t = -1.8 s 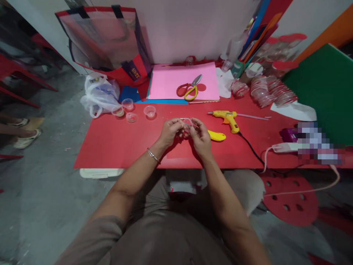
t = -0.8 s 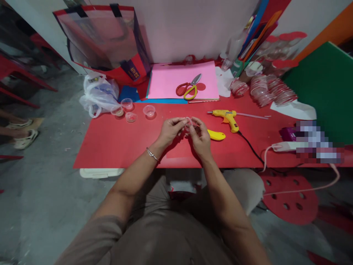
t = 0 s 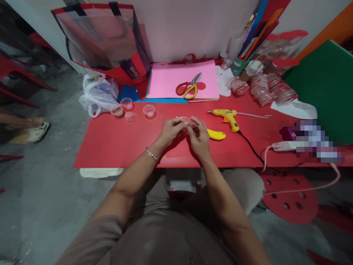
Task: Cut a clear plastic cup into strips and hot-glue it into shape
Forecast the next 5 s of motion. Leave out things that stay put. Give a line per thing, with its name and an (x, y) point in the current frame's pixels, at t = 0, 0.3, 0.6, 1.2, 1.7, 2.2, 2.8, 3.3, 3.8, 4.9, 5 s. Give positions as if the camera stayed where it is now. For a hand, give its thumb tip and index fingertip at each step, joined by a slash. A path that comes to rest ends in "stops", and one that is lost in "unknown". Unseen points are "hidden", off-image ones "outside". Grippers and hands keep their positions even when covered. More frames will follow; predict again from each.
left hand: (191, 121)/(187, 127) (189, 123)/(184, 128) (187, 124)/(183, 128) (188, 126)/(184, 129) (187, 125)/(183, 129) (185, 126)/(183, 129) (187, 127)/(183, 131) (183, 127)/(183, 130) (184, 125)/(186, 126) (187, 124)/(186, 126) (189, 124)/(187, 124)

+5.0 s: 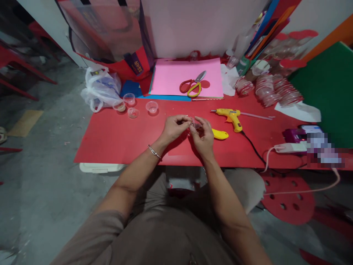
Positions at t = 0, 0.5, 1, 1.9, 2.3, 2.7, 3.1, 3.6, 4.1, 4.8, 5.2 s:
left hand: (193, 123)/(191, 122) (186, 121)/(186, 124) (192, 118)/(186, 127) (190, 119)/(186, 126) (192, 119)/(186, 127) (192, 119)/(186, 127) (191, 118)/(186, 126) (192, 121)/(186, 126) (190, 120)/(186, 127) (188, 122)/(187, 127) (186, 123)/(184, 128)
right hand: (192, 127)/(194, 118) (189, 128)/(192, 119) (189, 130)/(190, 119) (190, 130)/(191, 119) (191, 130)/(192, 119) (191, 130)/(192, 119) (190, 129)/(191, 120) (190, 130)/(191, 120) (188, 129)/(191, 120) (189, 131)/(190, 121) (187, 132)/(188, 122)

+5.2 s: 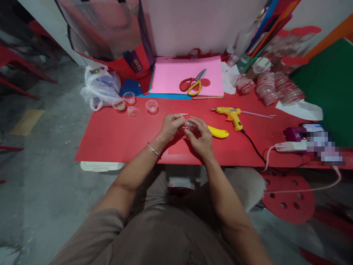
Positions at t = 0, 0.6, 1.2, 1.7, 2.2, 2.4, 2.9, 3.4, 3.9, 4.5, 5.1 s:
clear plastic cup: (189, 124) (189, 125) (191, 124) (189, 120) (174, 112) (169, 110) (170, 107) (178, 119) (182, 114) (174, 105) (176, 107)
yellow utility knife: (216, 132) (216, 132) (216, 132) (216, 132) (206, 126) (210, 123) stops
left hand: (186, 121)/(184, 126) (186, 121)/(183, 127) (187, 119)/(180, 120) (189, 117)/(182, 121) (173, 105)/(169, 113) (172, 106)/(169, 110) (172, 106)/(169, 110) (181, 114)/(181, 114) (179, 115)/(180, 108) (166, 95)/(176, 103) (164, 98)/(178, 104)
right hand: (186, 130)/(188, 120) (188, 130)/(190, 119) (195, 124)/(197, 115) (197, 124)/(200, 113) (208, 130)/(208, 123) (212, 128)/(213, 120) (212, 128)/(214, 120) (220, 117)/(224, 111) (234, 118)/(241, 115) (237, 121)/(243, 115) (204, 86)/(209, 77)

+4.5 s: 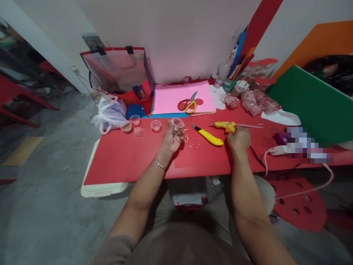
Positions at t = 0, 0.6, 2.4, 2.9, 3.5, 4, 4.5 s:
clear plastic cup: (178, 124) (180, 125) (163, 156) (163, 162) (152, 176) (154, 177) (154, 179)
yellow hot glue gun: (227, 127) hidden hidden (223, 149) (168, 179) (164, 180) (163, 181)
left hand: (171, 117)/(179, 122) (169, 119)/(180, 123) (163, 160)/(161, 148) (158, 165)/(161, 155) (141, 178)/(150, 164) (143, 180)/(151, 169) (144, 180)/(152, 171)
right hand: (232, 132)/(236, 127) (199, 105)/(201, 98) unknown

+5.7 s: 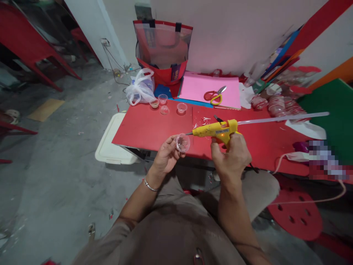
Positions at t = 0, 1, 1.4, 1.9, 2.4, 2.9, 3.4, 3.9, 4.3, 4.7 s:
clear plastic cup: (183, 143) (177, 139) (175, 138) (175, 137) (175, 137) (176, 138) (178, 138) (180, 140) (182, 141) (178, 139)
yellow hot glue gun: (219, 130) (215, 131) (214, 134) (212, 136) (210, 137) (209, 138) (209, 139) (209, 138) (210, 137) (208, 139)
left hand: (177, 141)/(181, 137) (171, 137)/(175, 134) (169, 136)/(174, 134) (169, 136)/(173, 134) (169, 136)/(172, 135) (170, 137)/(172, 135) (173, 138)/(174, 134) (176, 139)/(177, 136) (178, 141)/(179, 137) (174, 139)/(175, 135)
right hand: (216, 139)/(222, 139) (215, 140)/(219, 140) (214, 142)/(219, 142) (213, 144)/(216, 144) (212, 145)/(215, 145) (211, 146)/(213, 146) stops

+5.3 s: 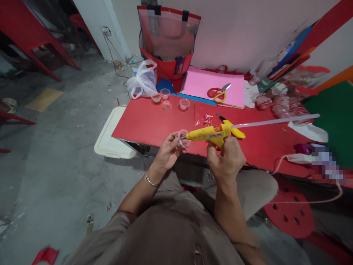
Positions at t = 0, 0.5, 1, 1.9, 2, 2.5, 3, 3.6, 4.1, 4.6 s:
clear plastic cup: (184, 138) (185, 139) (184, 138) (186, 138) (187, 138) (183, 137) (176, 130) stops
yellow hot glue gun: (212, 134) (214, 131) (212, 133) (213, 133) (213, 133) (216, 129) (204, 124) stops
left hand: (179, 138)/(181, 133) (180, 140)/(182, 135) (179, 139)/(181, 133) (182, 137)/(183, 132) (183, 137)/(184, 132) (181, 136)/(180, 130) (178, 131)/(172, 124) (180, 133)/(176, 126) stops
right hand: (214, 143)/(216, 144) (215, 141)/(218, 142) (215, 142)/(216, 142) (216, 141)/(217, 140) (216, 141)/(216, 141) (212, 136)/(218, 133) (199, 131)/(209, 126) (205, 133)/(209, 123) stops

